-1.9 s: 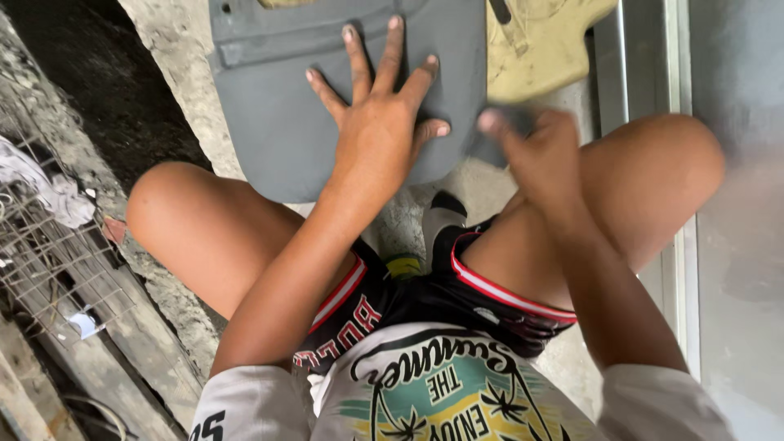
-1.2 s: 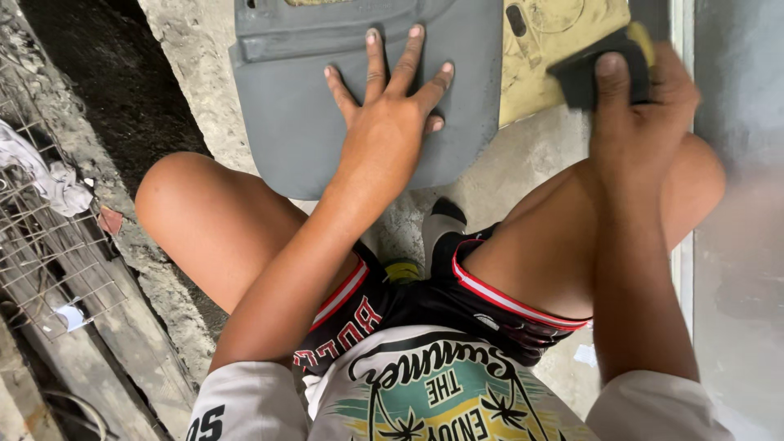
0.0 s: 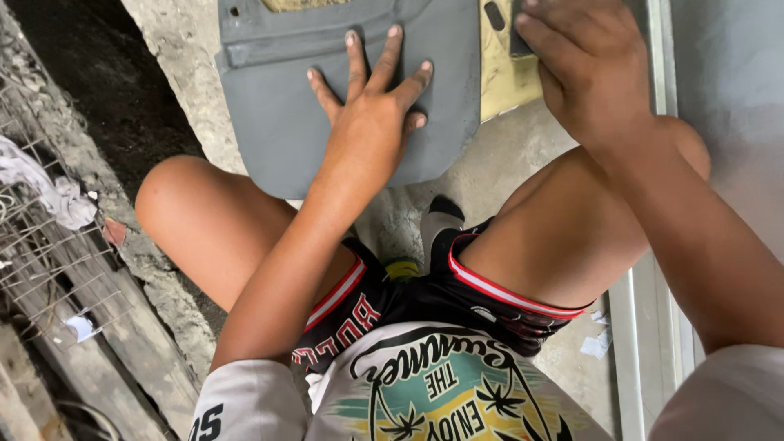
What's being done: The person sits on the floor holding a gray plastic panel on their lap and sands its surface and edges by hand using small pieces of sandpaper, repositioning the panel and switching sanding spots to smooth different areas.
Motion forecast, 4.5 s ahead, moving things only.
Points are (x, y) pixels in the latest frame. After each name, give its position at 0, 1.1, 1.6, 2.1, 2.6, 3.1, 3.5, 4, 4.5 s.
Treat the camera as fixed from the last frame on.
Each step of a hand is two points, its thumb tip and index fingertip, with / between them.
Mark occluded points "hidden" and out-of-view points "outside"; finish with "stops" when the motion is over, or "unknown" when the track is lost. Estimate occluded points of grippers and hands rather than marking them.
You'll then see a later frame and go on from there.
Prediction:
dark sandpaper piece with yellow backing: (523, 34) (500, 33) (506, 28) (503, 29) (495, 44) (489, 97) (491, 124) (493, 90) (492, 36)
left hand: (415, 118)/(427, 69) (428, 124)/(438, 76) (434, 124)/(445, 73) (434, 125)/(446, 79) (429, 129)/(440, 85) (427, 135)/(438, 91) (426, 131)/(437, 86) stops
right hand: (532, 65)/(507, 35) (509, 79)/(477, 43) (527, 66)/(488, 29) (527, 70)/(488, 30) (517, 88)/(476, 48) (513, 144)/(471, 102) (506, 166)/(471, 125) (511, 139)/(474, 89) (507, 94)/(472, 35)

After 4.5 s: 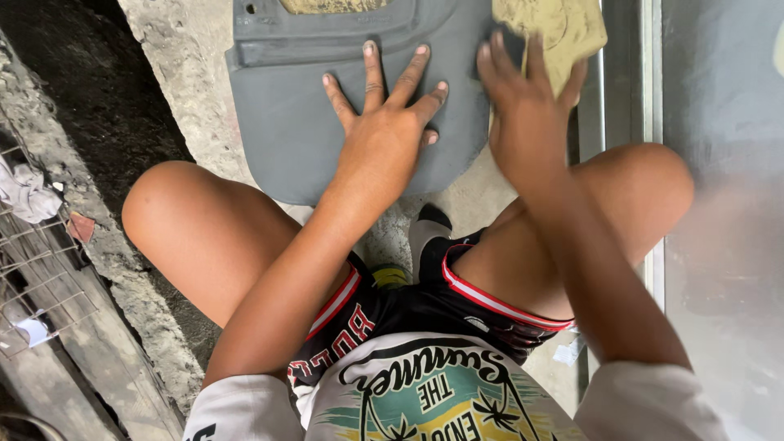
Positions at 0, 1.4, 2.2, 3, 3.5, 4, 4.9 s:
gray plastic panel: (361, 96) (364, 92) (359, 87) (366, 84) (364, 82) (360, 82) (343, 100)
dark sandpaper piece with yellow backing: (502, 51) (495, 107) (501, 32) (492, 123) (498, 111) (496, 88) (412, 70)
left hand: (430, 137)/(443, 91) (429, 138)/(444, 92) (427, 132)/(445, 83) (433, 131)/(447, 83) (431, 130)/(445, 81) (424, 129)/(442, 81) (422, 77)/(400, 49)
right hand: (511, 109)/(483, 49) (509, 151)/(479, 110) (512, 76)/(487, 26) (505, 171)/(479, 125) (507, 159)/(481, 107) (505, 131)/(478, 80) (503, 65)/(501, 58)

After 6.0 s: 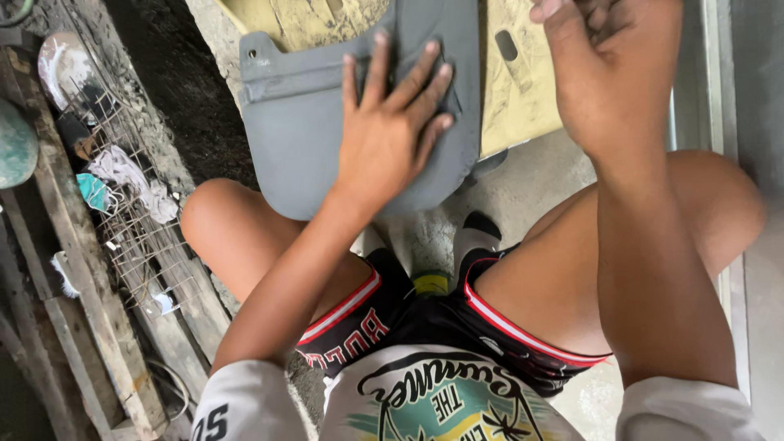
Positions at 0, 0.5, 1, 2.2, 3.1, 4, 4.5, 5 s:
gray plastic panel: (364, 110) (364, 110) (364, 110) (364, 110) (395, 87) (373, 109) (356, 121) (362, 133)
dark sandpaper piece with yellow backing: (416, 92) (422, 107) (436, 150) (399, 205) (591, 141) (502, 179) (475, 188) (489, 171)
left hand: (459, 139)/(461, 88) (451, 141)/(474, 105) (440, 182)/(467, 149) (365, 205)/(384, 188) (414, 181)/(431, 197) (416, 189)/(461, 202) (379, 194)/(400, 223) (363, 180)/(380, 179)
right hand: outside/(544, 12) outside/(545, 13) (554, 9)/(549, 25) (439, 127)/(430, 128) (587, 205)/(634, 107) (481, 203)/(487, 166) (465, 206)/(469, 176) (472, 197)/(477, 166)

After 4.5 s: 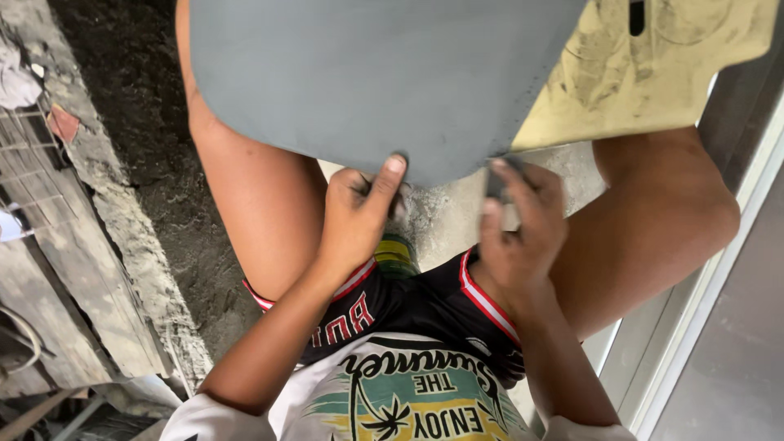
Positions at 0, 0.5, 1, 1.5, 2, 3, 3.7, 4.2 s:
gray plastic panel: (380, 55) (387, 74) (376, 72) (369, 88) (362, 79) (352, 42) (353, 36) (355, 36)
dark sandpaper piece with yellow backing: (503, 179) (527, 164) (533, 158) (489, 197) (472, 206) (530, 106) (498, 163) (494, 161)
left hand: (390, 158)/(399, 196) (381, 138)/(393, 140) (411, 149)/(420, 150) (409, 153)/(419, 175) (406, 154)/(413, 183) (383, 151)/(390, 183) (376, 153)/(384, 186) (377, 150)/(385, 183)
right hand: (486, 195)/(501, 164) (496, 188)/(515, 156) (500, 185)/(518, 153) (483, 211)/(482, 182) (479, 213)/(475, 183) (531, 144)/(518, 110) (511, 172)/(490, 145) (500, 175)/(472, 149)

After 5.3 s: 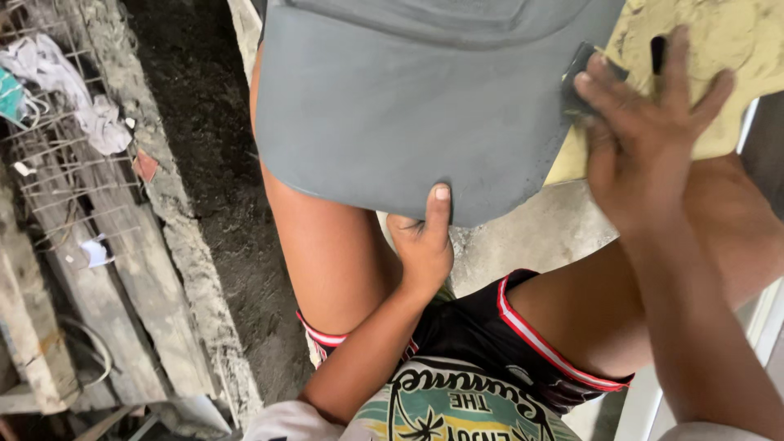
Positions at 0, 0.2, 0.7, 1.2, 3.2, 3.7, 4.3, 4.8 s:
gray plastic panel: (423, 92) (424, 93) (414, 101) (422, 100) (429, 103) (429, 103) (429, 120) (434, 121)
dark sandpaper piece with yellow backing: (592, 81) (508, 198) (514, 213) (583, 105) (584, 136) (525, 195) (554, 174) (561, 183)
left hand: (440, 189)/(448, 207) (442, 190)/(450, 203) (435, 192)/(442, 193) (434, 192)/(439, 193) unknown
right hand: (588, 138)/(574, 100) (521, 210)/(495, 190) (533, 215)/(506, 192) (574, 150)/(570, 111) (586, 165)/(591, 127) (533, 221)/(504, 193) (529, 203)/(517, 188) (533, 204)/(526, 186)

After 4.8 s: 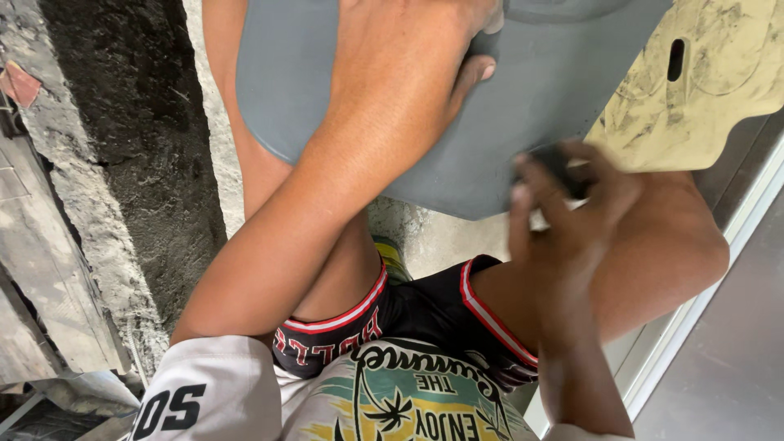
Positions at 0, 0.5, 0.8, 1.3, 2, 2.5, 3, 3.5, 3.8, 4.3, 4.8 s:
dark sandpaper piece with yellow backing: (551, 172) (500, 199) (512, 187) (539, 171) (558, 159) (507, 190) (557, 147) (480, 199) (481, 195) (507, 161) (499, 196)
right hand: (518, 189)/(517, 170) (505, 204)/(497, 186) (507, 202)/(502, 180) (524, 184)/(513, 164) (535, 186)/(525, 171) (501, 207)/(493, 190) (533, 182)/(539, 153) (532, 186)/(514, 153) (522, 197)/(490, 171) (515, 199)/(491, 169) (521, 214)/(498, 192)

